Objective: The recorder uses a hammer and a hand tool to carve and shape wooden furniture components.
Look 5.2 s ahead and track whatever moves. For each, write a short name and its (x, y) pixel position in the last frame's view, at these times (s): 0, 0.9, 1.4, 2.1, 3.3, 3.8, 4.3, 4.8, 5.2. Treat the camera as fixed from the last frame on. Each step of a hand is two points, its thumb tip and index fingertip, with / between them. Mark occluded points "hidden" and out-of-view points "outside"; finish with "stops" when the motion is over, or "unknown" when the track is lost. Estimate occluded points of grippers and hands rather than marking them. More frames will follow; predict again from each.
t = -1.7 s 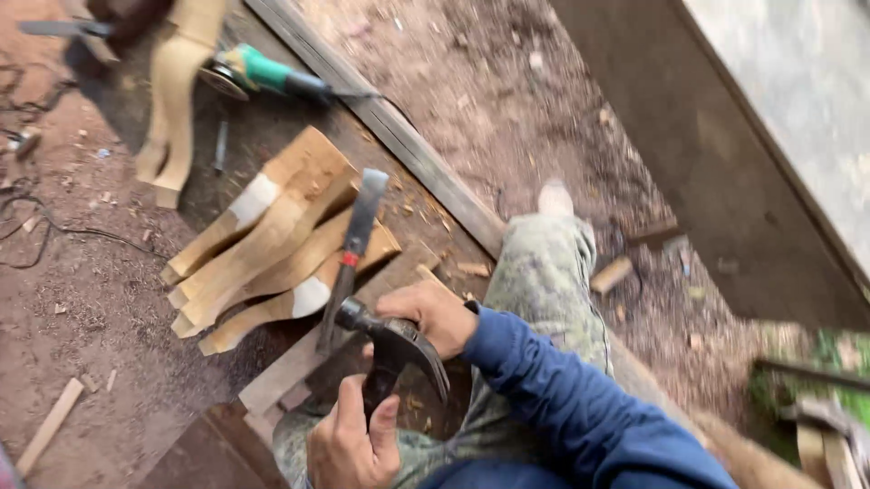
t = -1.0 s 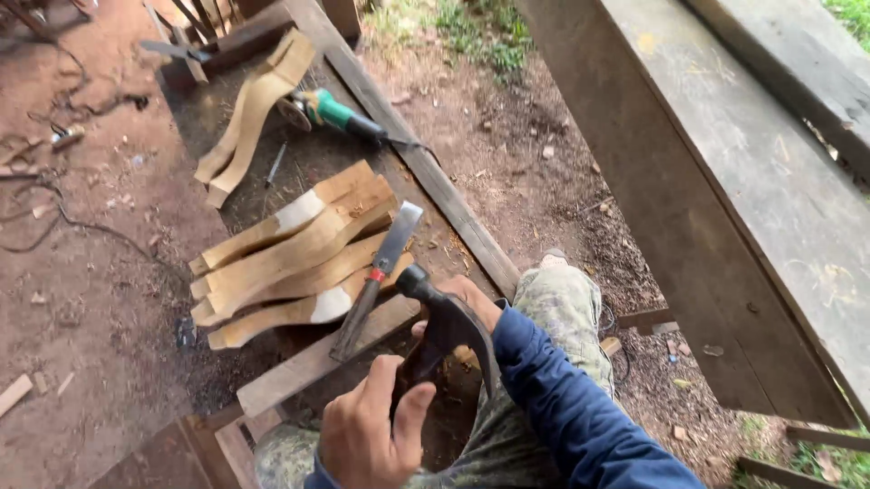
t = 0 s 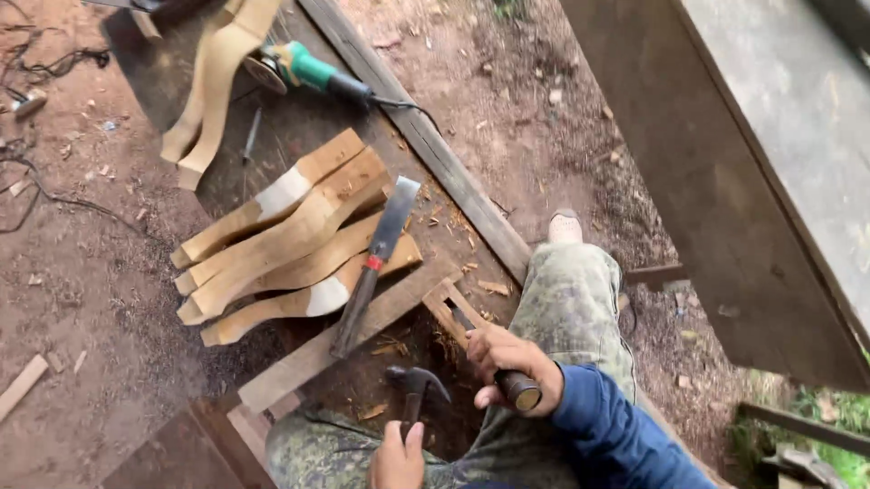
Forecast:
claw hammer with dark handle: (413, 402) (414, 384) (413, 378) (385, 373) outside (423, 487) outside (411, 388) (417, 386)
narrow chisel with short round wooden handle: (498, 368) (511, 340) (512, 311) (498, 315) hidden (474, 334) (477, 329) (494, 377) (406, 291)
left hand: (413, 425)/(402, 423) (428, 436)/(408, 433) (428, 426)/(407, 425) (401, 420)/(387, 397) (465, 425)/(468, 361) (457, 440)/(453, 385) (432, 419)/(422, 368) (422, 436)/(403, 409) (427, 430)/(403, 401)
right hand: (478, 409)/(490, 394) (490, 380)/(504, 372) (498, 306)/(499, 310) (476, 309)/(484, 316) (462, 352)/(457, 330) (455, 344)/(449, 327) (452, 333)/(452, 318) (473, 416)/(490, 399) (382, 325)/(398, 306)

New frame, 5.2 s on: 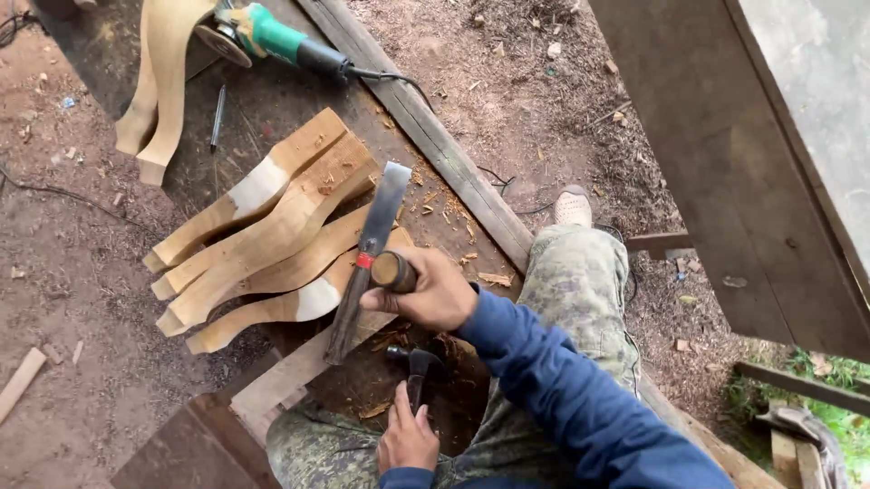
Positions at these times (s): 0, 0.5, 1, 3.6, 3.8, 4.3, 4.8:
claw hammer with dark handle: (415, 384) (420, 395) (457, 451) (457, 451) (457, 451) (410, 389) (410, 385)
narrow chisel with short round wooden handle: (398, 276) (494, 307) (386, 395) hidden hidden (334, 391) (334, 391)
wide chisel with red band: (364, 261) (364, 261) (364, 261) (384, 334) (407, 345) (610, 358) (571, 340)
left hand: (423, 407)/(397, 379) (417, 406)/(393, 378) (375, 405)/(408, 385) (370, 413)/(351, 391) (364, 424)/(343, 408) (425, 389)/(394, 362) (425, 390)/(396, 362)
right hand: (372, 315)/(390, 292) (465, 323)/(470, 304) (428, 479)/(402, 476) (414, 383)/(388, 375) (388, 396)/(363, 394) (622, 340)/(576, 295) (590, 351)/(548, 314)

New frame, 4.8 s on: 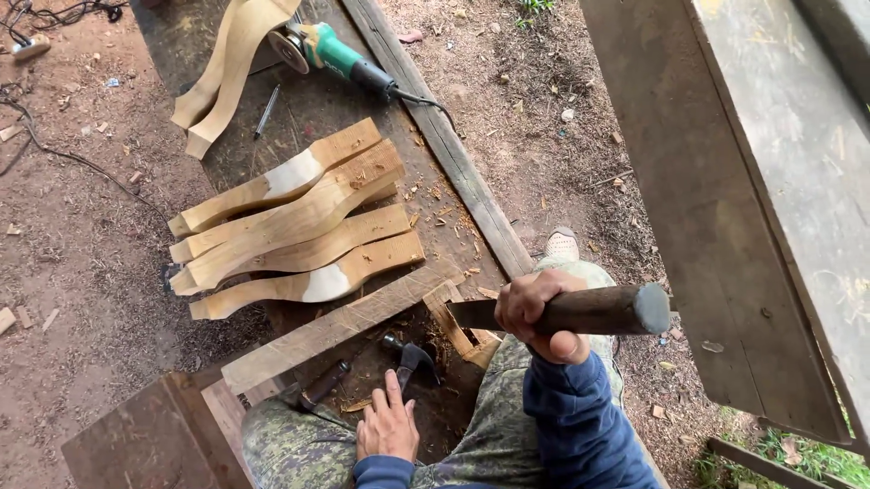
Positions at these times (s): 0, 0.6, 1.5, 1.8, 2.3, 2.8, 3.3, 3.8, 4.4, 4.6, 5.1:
claw hammer with dark handle: (404, 374) (405, 374) (407, 375) (407, 375) (406, 397) outside outside outside hidden hidden (739, 462)
wide chisel with red band: (557, 311) (549, 320) (541, 309) (535, 305) (513, 331) (482, 312) hidden hidden (515, 301) (521, 297) hidden
left hand: (410, 401)/(386, 370) (411, 400)/(386, 367) (411, 400)/(386, 366) (411, 398)/(385, 365) (398, 407)/(382, 365) (465, 462)/(496, 397) (490, 473)/(532, 409) (427, 428)/(451, 346) (408, 427)/(399, 363) (411, 430)/(402, 358) (456, 411)/(472, 338)
right hand: (573, 349)/(539, 318) (558, 363)/(525, 329) (539, 346)/(514, 317) (529, 342)/(503, 312) (489, 376)/(479, 330) (477, 336)/(468, 310) (463, 306)/(455, 297) (433, 300)/(436, 286) (532, 303)/(480, 308) (551, 325)/(479, 305) (517, 322)/(469, 298)

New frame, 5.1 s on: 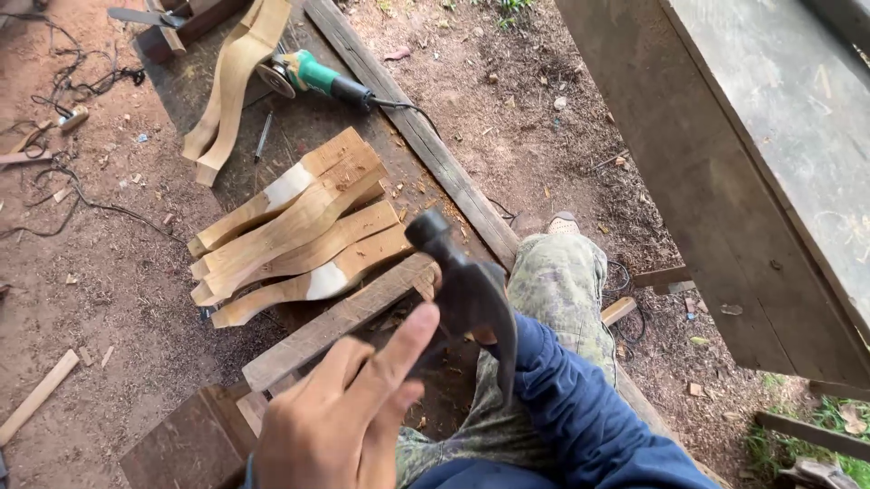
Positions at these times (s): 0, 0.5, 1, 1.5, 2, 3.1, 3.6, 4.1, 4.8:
claw hammer with dark handle: (442, 326) (445, 320) (437, 320) (446, 337) (416, 364) (424, 366) (469, 359) (476, 366) (467, 364)
wide chisel with red band: hidden hidden hidden hidden (488, 298) (489, 295) (482, 303) (474, 312) (473, 311)
left hand: (412, 383)/(416, 315) (422, 389)/(428, 316) (413, 383)/(422, 312) (426, 388)/(426, 320) (405, 407)/(394, 336) (410, 422)/(402, 347) (449, 418)/(449, 336) (451, 429)/(449, 352) (456, 431)/(456, 347)
right hand: (483, 307)/(448, 292) (482, 326)/(449, 303) (478, 316)/(453, 300) (479, 320)/(448, 305) (496, 312)/(471, 310) (485, 324)/(450, 293) (462, 306)/(457, 304) (458, 319)/(447, 295) (462, 340)/(464, 335)

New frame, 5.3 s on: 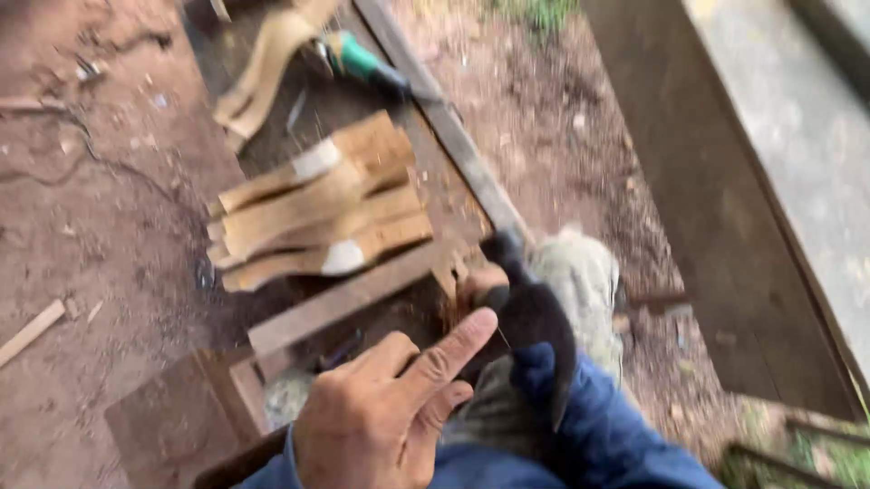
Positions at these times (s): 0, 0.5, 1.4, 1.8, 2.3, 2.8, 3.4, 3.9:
claw hammer with dark handle: (492, 340) (384, 345) (422, 333) (426, 338) (478, 342) (510, 317) (493, 307) (489, 327)
wide chisel with red band: (489, 295) (514, 314) (519, 309) (515, 312) (522, 296) (491, 294) (468, 297) (473, 284)
left hand: (458, 406)/(481, 329) (374, 383)/(357, 329) (409, 408)/(404, 344) (401, 387)/(393, 323) (430, 391)/(432, 321) (462, 398)/(485, 323) (469, 399)/(482, 325) (448, 395)/(464, 321)
right hand: (509, 337)/(476, 329) (561, 351)/(493, 322) (558, 341)/(491, 319) (551, 347)/(484, 318) (538, 332)/(481, 306) (505, 318)/(484, 310) (466, 293)/(462, 280) (517, 309)/(477, 291)

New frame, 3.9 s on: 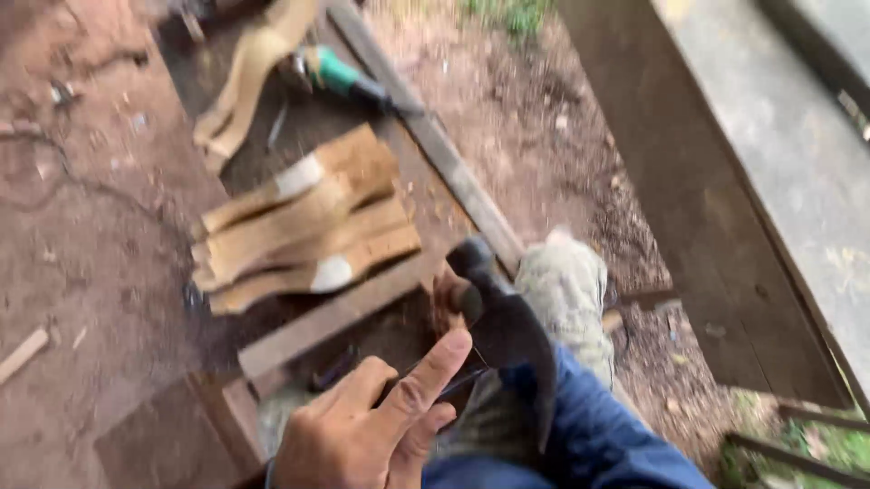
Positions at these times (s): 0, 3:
claw hammer with dark handle: (476, 353) (416, 375)
wide chisel with red band: (464, 299) (485, 372)
right hand: (509, 323)/(468, 305) (451, 439)/(472, 429)

